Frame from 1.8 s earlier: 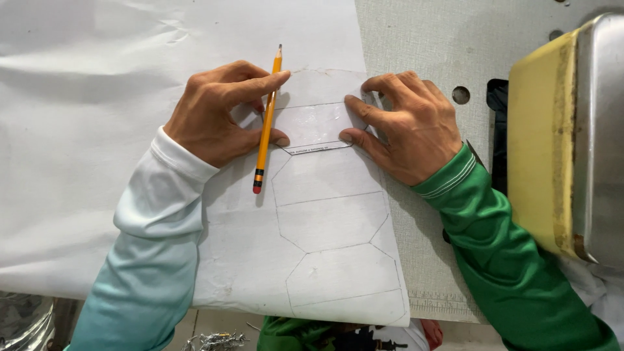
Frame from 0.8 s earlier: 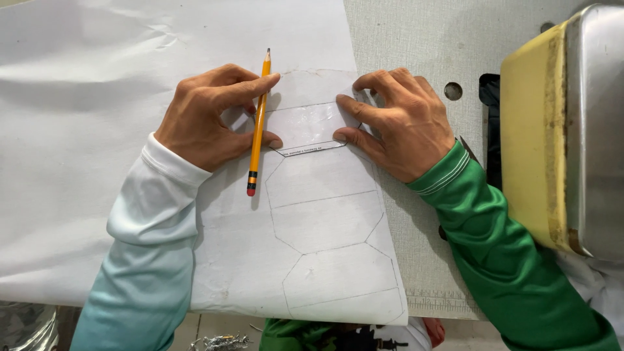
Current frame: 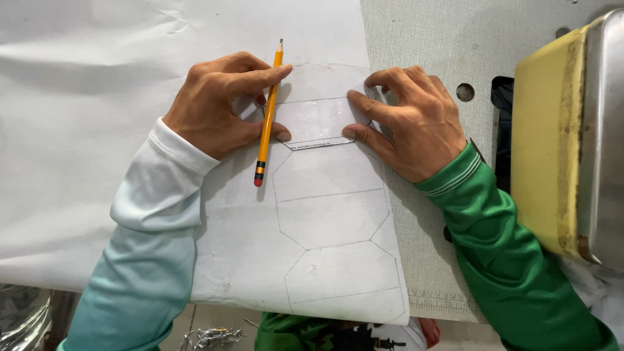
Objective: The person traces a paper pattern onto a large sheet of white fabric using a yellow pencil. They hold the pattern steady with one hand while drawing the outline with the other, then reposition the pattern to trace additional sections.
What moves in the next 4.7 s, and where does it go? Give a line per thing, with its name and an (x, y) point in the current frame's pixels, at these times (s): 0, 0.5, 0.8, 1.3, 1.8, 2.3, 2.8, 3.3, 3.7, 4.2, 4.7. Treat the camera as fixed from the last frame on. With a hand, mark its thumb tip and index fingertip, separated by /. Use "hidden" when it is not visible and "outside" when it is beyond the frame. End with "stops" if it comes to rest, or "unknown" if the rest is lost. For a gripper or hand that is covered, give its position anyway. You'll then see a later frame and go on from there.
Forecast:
yellow pencil: (270, 112) (271, 114) (271, 113) (271, 114) (271, 114) (272, 114) (282, 125) (301, 154) (299, 155) (336, 122) (342, 115)
small white paper pattern piece: (316, 124) (317, 124) (317, 124) (318, 123) (318, 124) (318, 124) (317, 124) (326, 122) stops
left hand: (291, 138)/(292, 71) (292, 140)/(293, 72) (292, 139)/(293, 73) (292, 139)/(293, 73) (290, 139)/(296, 71) (290, 140)/(295, 72) (282, 121)/(313, 90) (280, 134)/(325, 142) (286, 141)/(327, 147) (283, 143)/(320, 148) (277, 140)/(326, 148)
right hand: (342, 129)/(353, 98) (344, 129)/(354, 100) (343, 129)/(354, 99) (343, 128)/(354, 98) (344, 129)/(355, 99) (344, 129)/(354, 98) (339, 123)/(331, 131) (348, 121)/(329, 132) (353, 117)/(342, 125) (371, 102)/(359, 100) (370, 111)/(366, 104)

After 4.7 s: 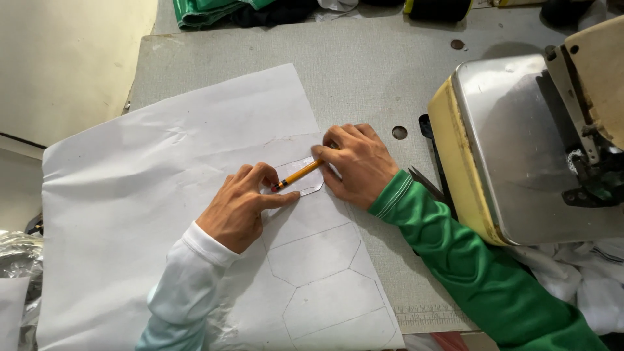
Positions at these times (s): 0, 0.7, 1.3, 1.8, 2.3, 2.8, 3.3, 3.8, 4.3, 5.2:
yellow pencil: (303, 172) (294, 175) (298, 180) (355, 113) (341, 134) (345, 128) (350, 128) (344, 132) (368, 117) (351, 165)
left hand: (257, 201)/(297, 199) (257, 201)/(296, 199) (290, 195)/(293, 190) (285, 190)/(309, 185) stops
right hand: (324, 164)/(319, 160) (309, 179)/(308, 175) (313, 185)/(307, 183) (330, 119)/(331, 149) (316, 138)/(321, 164) (318, 138)/(327, 159) (321, 134)/(330, 160) (317, 143)/(323, 164) (336, 120)/(341, 143) (321, 147)/(322, 159)

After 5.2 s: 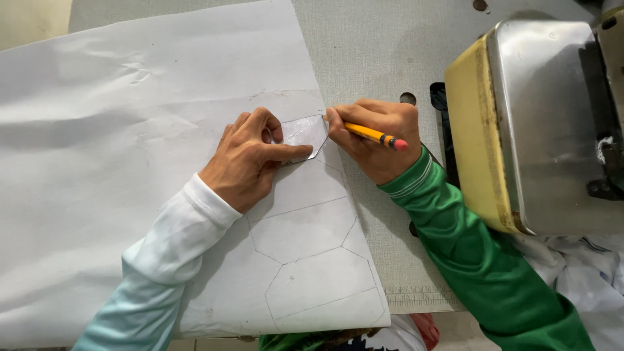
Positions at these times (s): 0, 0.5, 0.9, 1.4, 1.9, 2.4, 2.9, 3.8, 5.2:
yellow pencil: (365, 132) (376, 113) (372, 117) (372, 121) (372, 122) (373, 119) (363, 134) (369, 125) (339, 137)
small white paper pattern piece: (288, 141) (285, 141) (285, 142) (285, 141) (285, 143) (284, 143) (283, 144) (283, 144) (274, 146)
left hand: (279, 154)/(310, 152) (280, 155)/(311, 153) (280, 156)/(311, 152) (280, 158)/(312, 154) (274, 156)/(328, 137) (278, 155)/(325, 144) (279, 150)/(327, 142) (282, 151)/(327, 141) (289, 153)/(309, 149)
right hand: (332, 107)/(331, 122) (339, 96)/(339, 112) (335, 100)/(334, 115) (333, 101)/(331, 114) (330, 105)/(333, 119) (333, 103)/(336, 117) (326, 109)/(331, 125) (329, 105)/(329, 121) (324, 138)/(311, 120)

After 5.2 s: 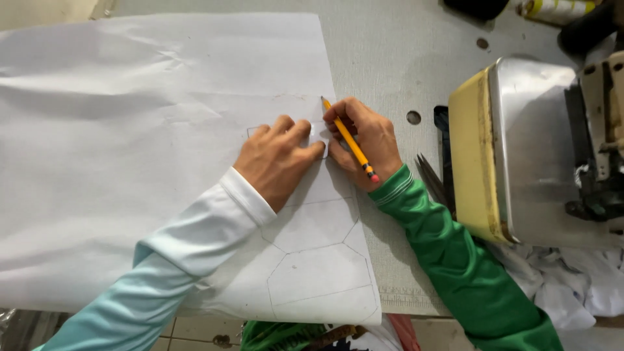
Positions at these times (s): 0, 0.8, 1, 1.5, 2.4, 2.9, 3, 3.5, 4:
yellow pencil: (350, 139) (355, 86) (309, 85) (298, 88) (320, 84) (378, 83) (383, 83) (383, 82) (338, 116)
left hand: (301, 150)/(320, 149) (348, 202)/(319, 148) (348, 200)/(318, 153) (351, 209)/(315, 159) (354, 212)/(316, 150) (355, 213)/(320, 148) (356, 212)/(320, 146) (358, 210)/(321, 145) (354, 206)/(323, 147)
right hand: (336, 139)/(327, 121) (313, 84)/(312, 84) (268, 96)/(273, 99) (263, 95)/(269, 103) (285, 94)/(287, 104) (341, 91)/(343, 102) (347, 90)/(348, 99) (347, 90)/(347, 97) (305, 110)/(296, 104)

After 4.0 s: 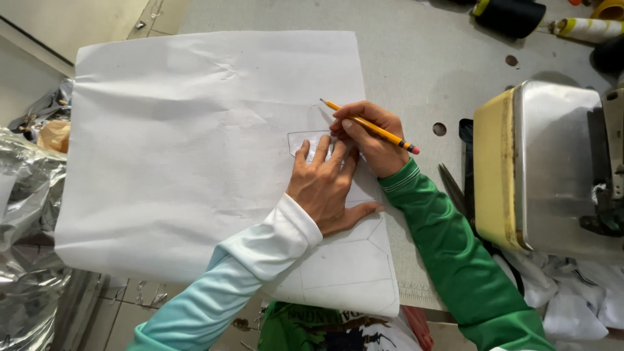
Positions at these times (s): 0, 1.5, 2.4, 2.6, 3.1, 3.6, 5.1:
yellow pencil: (371, 126) (217, 115) (261, 132) (262, 136) (263, 136) (263, 135) (220, 127)
left hand: (381, 208)/(355, 152) (247, 73)/(240, 84) (292, 138)/(282, 106) (291, 139)/(284, 108) (292, 137)/(284, 107) (292, 137)/(285, 106) (253, 88)/(253, 97)
right hand: (342, 119)/(333, 114) (322, 148)/(303, 147) (326, 150)/(302, 142) (325, 151)/(302, 141) stops

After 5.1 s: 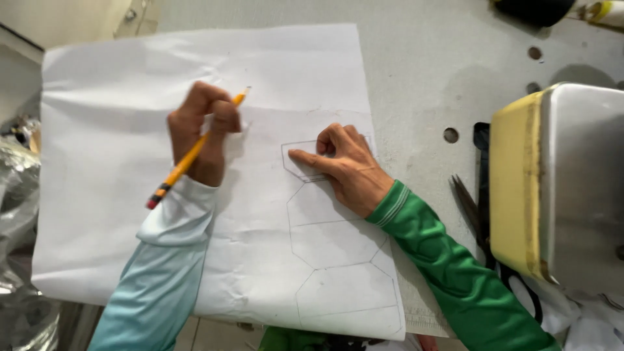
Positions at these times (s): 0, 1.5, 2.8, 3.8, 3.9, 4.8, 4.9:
yellow pencil: (197, 149) (259, 204) (255, 222) (204, 156) (214, 127) (214, 104) (214, 104)
small white paper pattern piece: (324, 160) (326, 161) (326, 160) (326, 161) (326, 161) (390, 120) (393, 119)
left hand: (233, 102)/(235, 112) (282, 166)/(279, 159) (281, 185)/(280, 181) (243, 117)/(241, 112) (254, 97)/(237, 78) (242, 87)/(213, 55) (243, 88)/(214, 55)
right hand: (320, 163)/(291, 152) (323, 164)/(289, 154) (322, 165)/(291, 156) (320, 162)/(290, 162) (326, 161)/(291, 161) (376, 104)/(410, 83) (379, 100)/(415, 93)

